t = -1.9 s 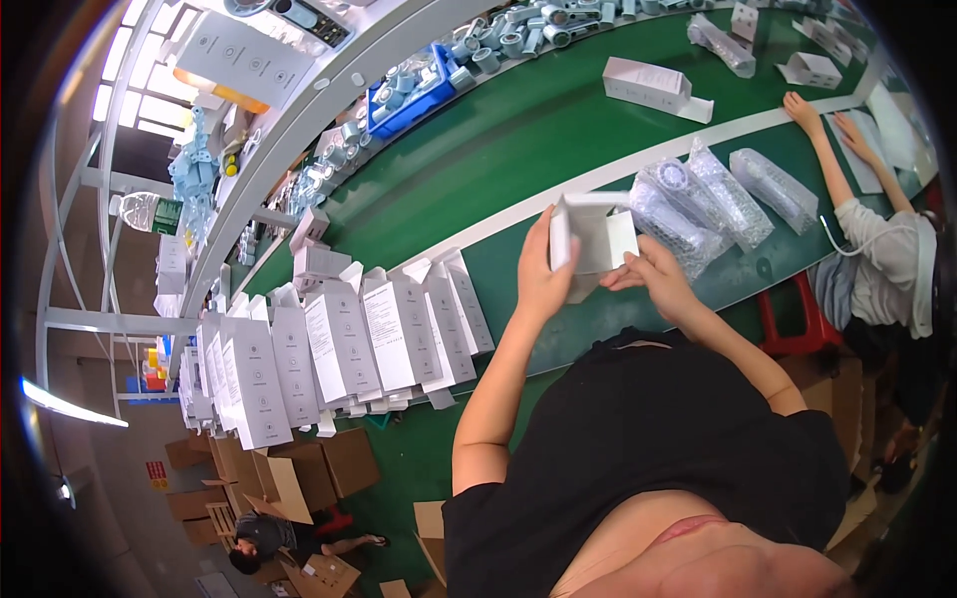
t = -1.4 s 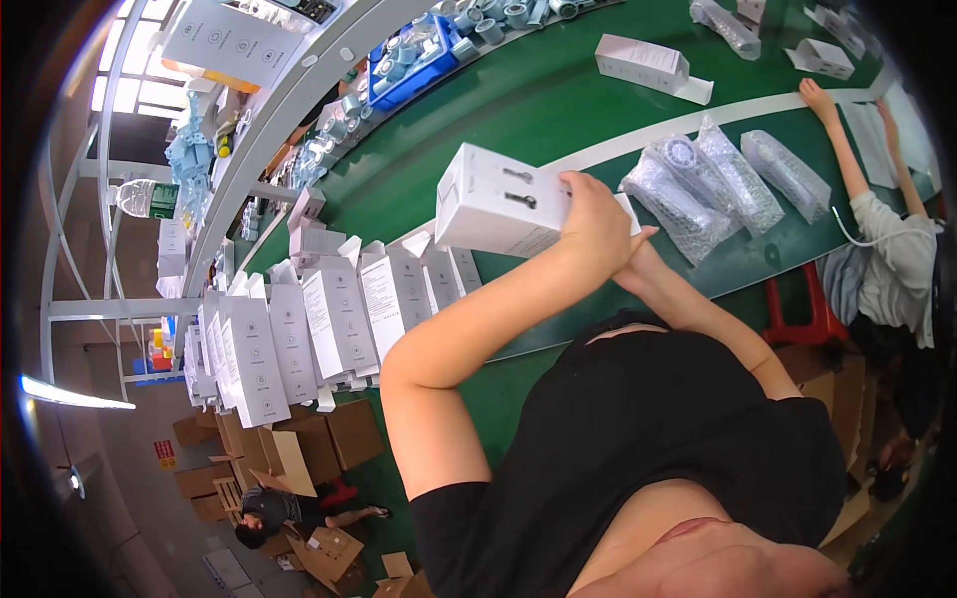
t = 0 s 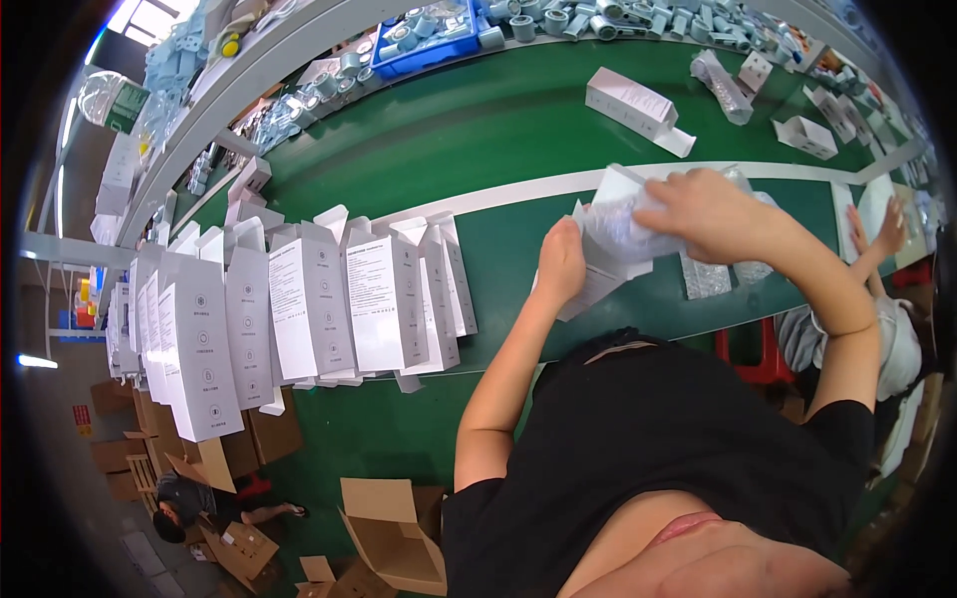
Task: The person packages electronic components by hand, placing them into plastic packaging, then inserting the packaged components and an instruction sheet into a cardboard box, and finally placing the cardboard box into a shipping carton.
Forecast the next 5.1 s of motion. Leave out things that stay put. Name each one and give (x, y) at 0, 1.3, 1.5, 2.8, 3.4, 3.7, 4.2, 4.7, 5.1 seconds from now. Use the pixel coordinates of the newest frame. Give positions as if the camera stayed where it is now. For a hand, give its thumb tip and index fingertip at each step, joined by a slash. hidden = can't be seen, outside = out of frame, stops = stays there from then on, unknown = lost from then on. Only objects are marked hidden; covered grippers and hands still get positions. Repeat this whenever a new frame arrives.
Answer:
white product box: (601, 257) (559, 245) (562, 241) (581, 269) (578, 258) (581, 255) (576, 254) (572, 265) (571, 267)
white product box: (631, 106) (631, 106) (631, 106) (501, 243) stops
bubble-wrapped handheld fan: (631, 224) (569, 246) (574, 255) (589, 277) (577, 261) (585, 260) (581, 258) hidden hidden
left hand: (572, 223)/(590, 224) (536, 261)/(536, 223) (537, 263)/(539, 227) (575, 280)/(555, 247) (581, 271)/(541, 241) (594, 285)/(576, 257) (594, 279)/(579, 250) (588, 284)/(564, 253) (595, 289)/(549, 237)
right hand: (691, 236)/(649, 207) (597, 252)/(581, 236) (581, 247)/(569, 236) (552, 194)/(523, 178) (624, 270)/(597, 252) (615, 278)/(608, 251) (607, 263)/(604, 246) (600, 271)/(585, 236) (588, 291)/(558, 256)

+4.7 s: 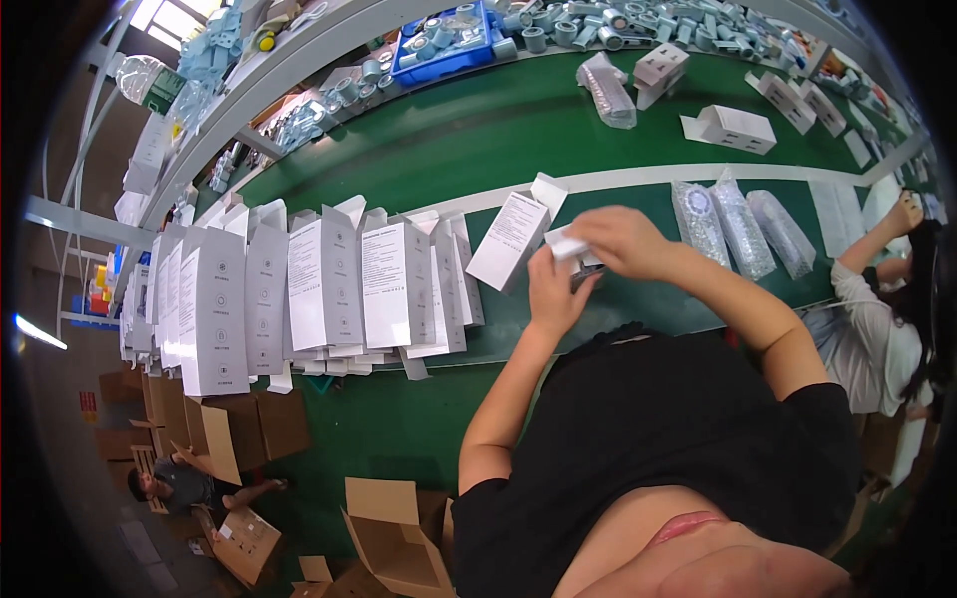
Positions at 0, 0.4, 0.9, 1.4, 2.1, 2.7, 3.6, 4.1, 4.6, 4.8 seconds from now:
white product box: (571, 251) (572, 256) (573, 244) (444, 144) (386, 163) stops
white product box: (659, 70) (659, 70) (659, 70) (618, 87) (619, 146) (522, 165) (568, 243) (609, 258) (619, 254) (630, 236)
bubble-wrapped handheld fan: (607, 90) (607, 90) (607, 90) (607, 90) (607, 90) (607, 90) (627, 170) (651, 216) (644, 241) (636, 243)
left hand: (590, 276)/(565, 242) (598, 282)/(553, 231) (602, 269)/(555, 225) (457, 140)/(410, 152) (596, 216)/(618, 189) (481, 280)/(477, 251) (572, 228)/(561, 215) (625, 245)/(605, 213) (643, 255)/(612, 218) (629, 261)/(599, 225)
right hand: (599, 258)/(583, 224) (589, 281)/(560, 246) (593, 264)/(561, 219) (616, 76)/(616, 54) (647, 157)/(590, 163) (609, 75)/(587, 63) (701, 180)/(629, 142) (703, 205)/(674, 188) (666, 232)/(646, 218) (640, 227)/(622, 221)

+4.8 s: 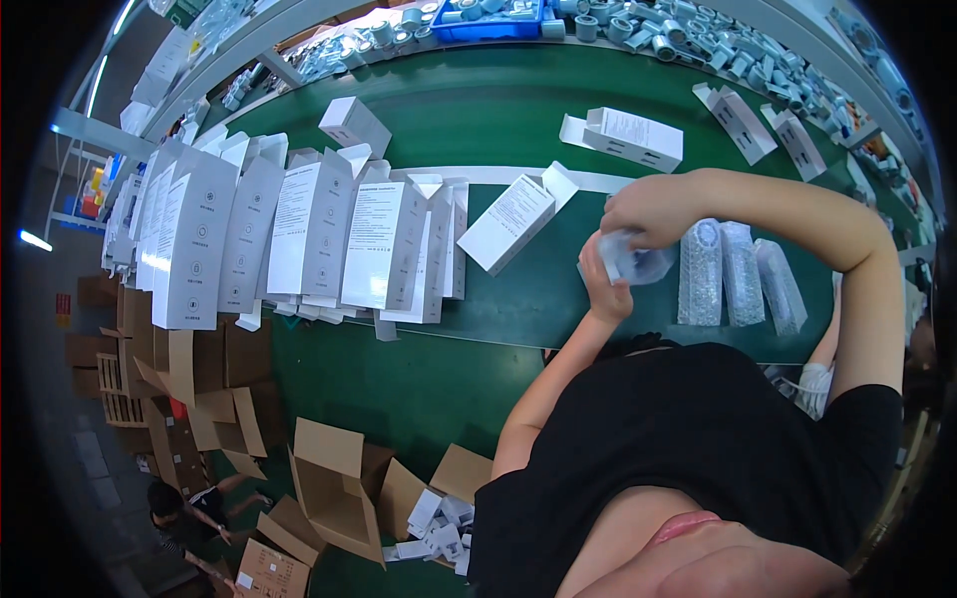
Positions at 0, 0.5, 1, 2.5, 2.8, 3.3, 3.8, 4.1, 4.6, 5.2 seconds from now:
white product box: (634, 257) (643, 245) (658, 253) (638, 261) (645, 267) (617, 267) (608, 261) (607, 255) (580, 88) (553, 82)
white product box: (739, 123) (739, 123) (739, 123) (739, 123) (739, 123) (739, 123) (739, 123) (739, 123) (739, 123) (654, 110)
left hand: (625, 275)/(603, 230) (646, 277)/(625, 226) (613, 266)/(619, 238) (634, 274)/(630, 243) (631, 284)/(630, 246) (629, 281)/(598, 224) (628, 283)/(600, 229) (631, 284)/(600, 228) (629, 265)/(614, 232) (528, 234)/(494, 200)
right hand: (645, 244)/(628, 234) (656, 251)/(637, 220) (653, 247)/(644, 224) (647, 287)/(639, 264) (659, 229)/(649, 191) (627, 274)/(603, 241) (626, 280)/(602, 246) (625, 290)/(598, 251) (587, 112)/(570, 74) (655, 171)/(680, 137)

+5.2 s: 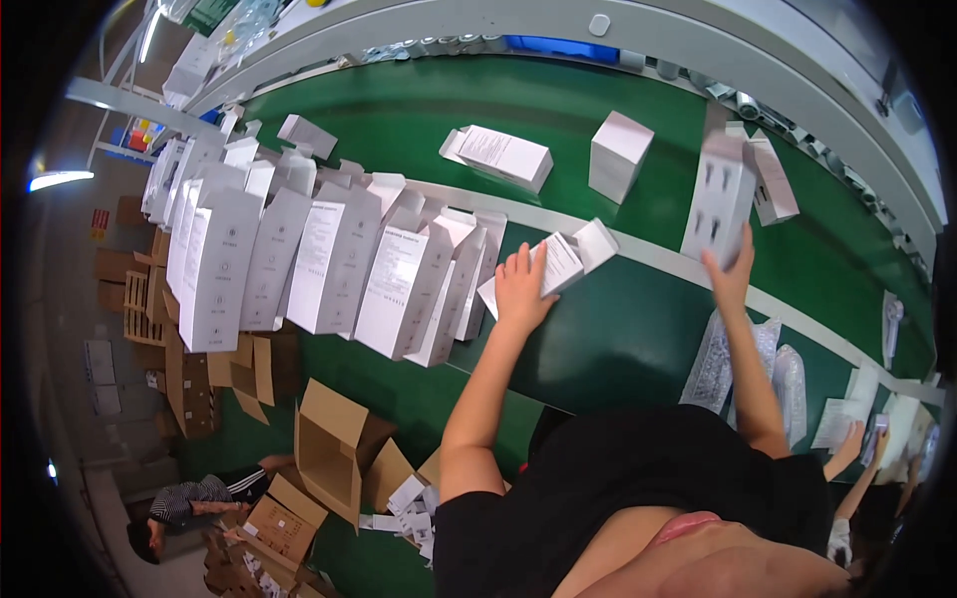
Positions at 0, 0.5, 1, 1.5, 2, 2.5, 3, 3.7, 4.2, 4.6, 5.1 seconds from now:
white product box: (538, 272) (499, 287) stops
white product box: (719, 197) (545, 307) stops
white product box: (772, 179) (772, 179) (733, 195) (763, 365) (759, 424) (680, 376) (631, 389) (629, 403) (633, 381) (643, 384) (645, 392)
bubble-wrapped handheld fan: (709, 363) (709, 363) (709, 363) (709, 363) (709, 363) (709, 363) (724, 356) (670, 373) (641, 368) (652, 357) hidden
left hand: (557, 286)/(531, 245) (572, 314)/(548, 287) (626, 301)/(597, 265) (695, 307)/(688, 256) (709, 398)/(742, 358) (642, 275)/(645, 249) (603, 313)/(620, 291) (645, 335)/(670, 324) (623, 356)/(639, 323) (640, 378)/(642, 343) (635, 382)/(650, 352)
right hand: (704, 254)/(741, 223) (646, 289)/(661, 250) (713, 244)/(748, 216) (704, 368)/(697, 360) (694, 339)/(687, 320) (734, 372)/(750, 363) (714, 369)/(732, 351) (691, 372)/(681, 359) (657, 401)/(659, 373) (652, 392)/(672, 370) (677, 359)/(682, 326)

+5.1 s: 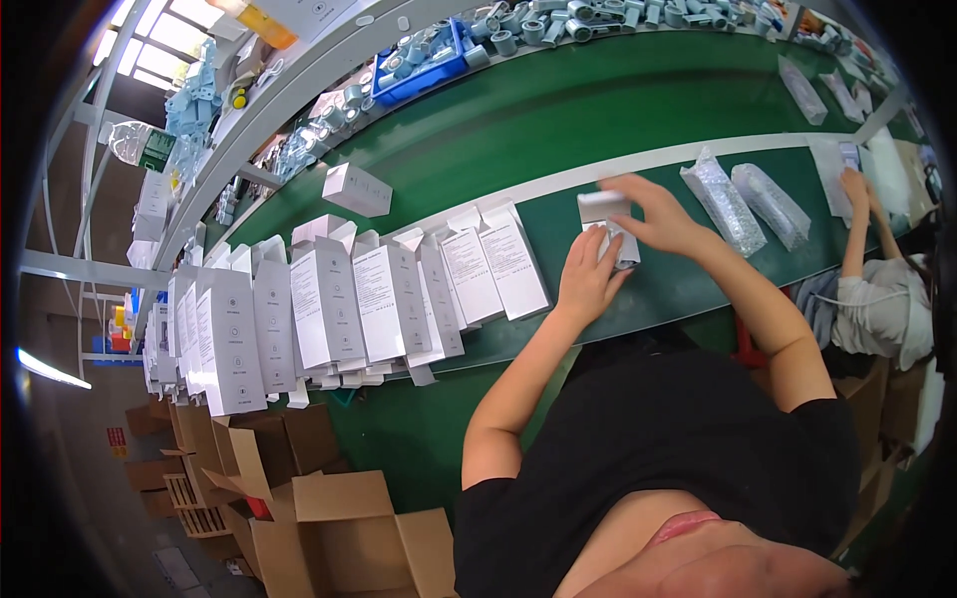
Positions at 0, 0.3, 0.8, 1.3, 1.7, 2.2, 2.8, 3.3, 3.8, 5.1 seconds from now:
white product box: (514, 266) (514, 266) (514, 266) (514, 266) (515, 261) (582, 204) (598, 181) (628, 181) (576, 213) (614, 225)
white product box: (610, 235) (607, 250) (599, 251) (601, 215) (565, 108) (555, 99) stops
bubble-wrapped handheld fan: (801, 90) (801, 90) (801, 90) (801, 90) (801, 90) (801, 90) (801, 90) (801, 90) (801, 90) (636, 179)
small white instruction sheet: hidden hidden hidden hidden hidden hidden hidden (692, 185) (764, 102) hidden
left hand: (624, 272)/(610, 230) (624, 272)/(585, 220) (629, 274)/(592, 220) (591, 280)/(555, 235) (542, 268)/(507, 248) (588, 240)/(530, 202) (687, 217)/(662, 166) (612, 165)/(595, 150) (560, 180)/(559, 184) (589, 201)/(603, 194)
right hand: (633, 217)/(613, 188) (630, 275)/(611, 252) (620, 273)/(591, 241) (621, 215)/(588, 181) (571, 117)/(553, 86) (601, 248)/(598, 183) (663, 212)/(644, 193) (705, 191)/(693, 171) (768, 105)/(768, 100) (635, 187)/(617, 187)

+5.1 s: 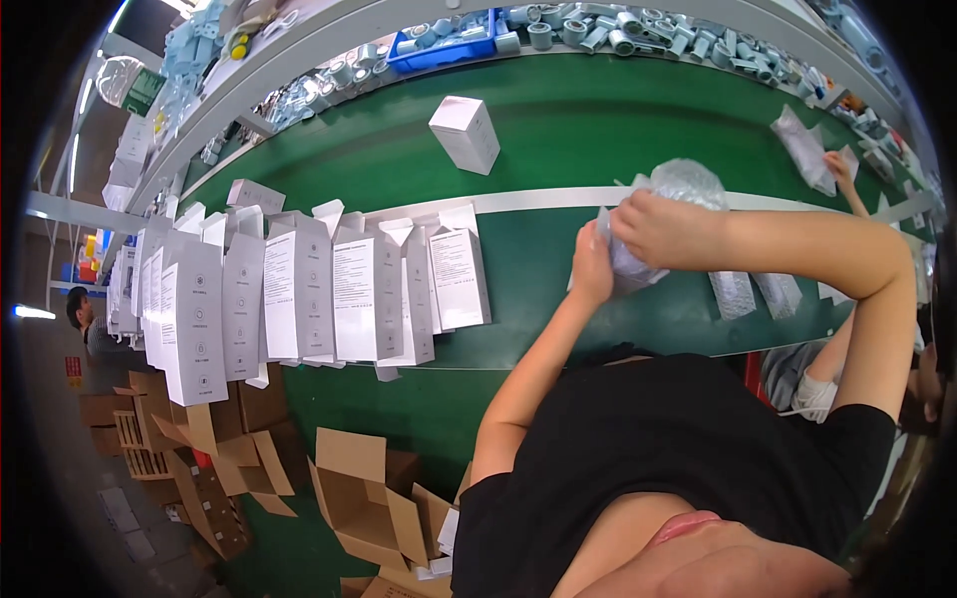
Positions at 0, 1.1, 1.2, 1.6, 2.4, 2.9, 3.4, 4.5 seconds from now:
white product box: (459, 277) (459, 277) (459, 277) (459, 277) (459, 277) (459, 277) (459, 277) (545, 252)
white product box: (616, 262) (575, 229) (572, 231) (574, 232) (562, 249) (560, 245) (591, 106) (554, 111)
left hand: (596, 232)/(611, 225) (588, 270)/(575, 239) (587, 269)/(575, 239) (589, 273)/(586, 240) (587, 275)/(559, 217) (582, 280)/(556, 222) (635, 295)/(642, 259) (552, 260)/(521, 219)
right hand: (650, 233)/(631, 228) (602, 266)/(589, 242) (604, 268)/(592, 242) (604, 285)/(592, 250) (577, 276)/(557, 239) (579, 275)/(554, 237) (595, 119)/(584, 83) (565, 272)/(568, 261)

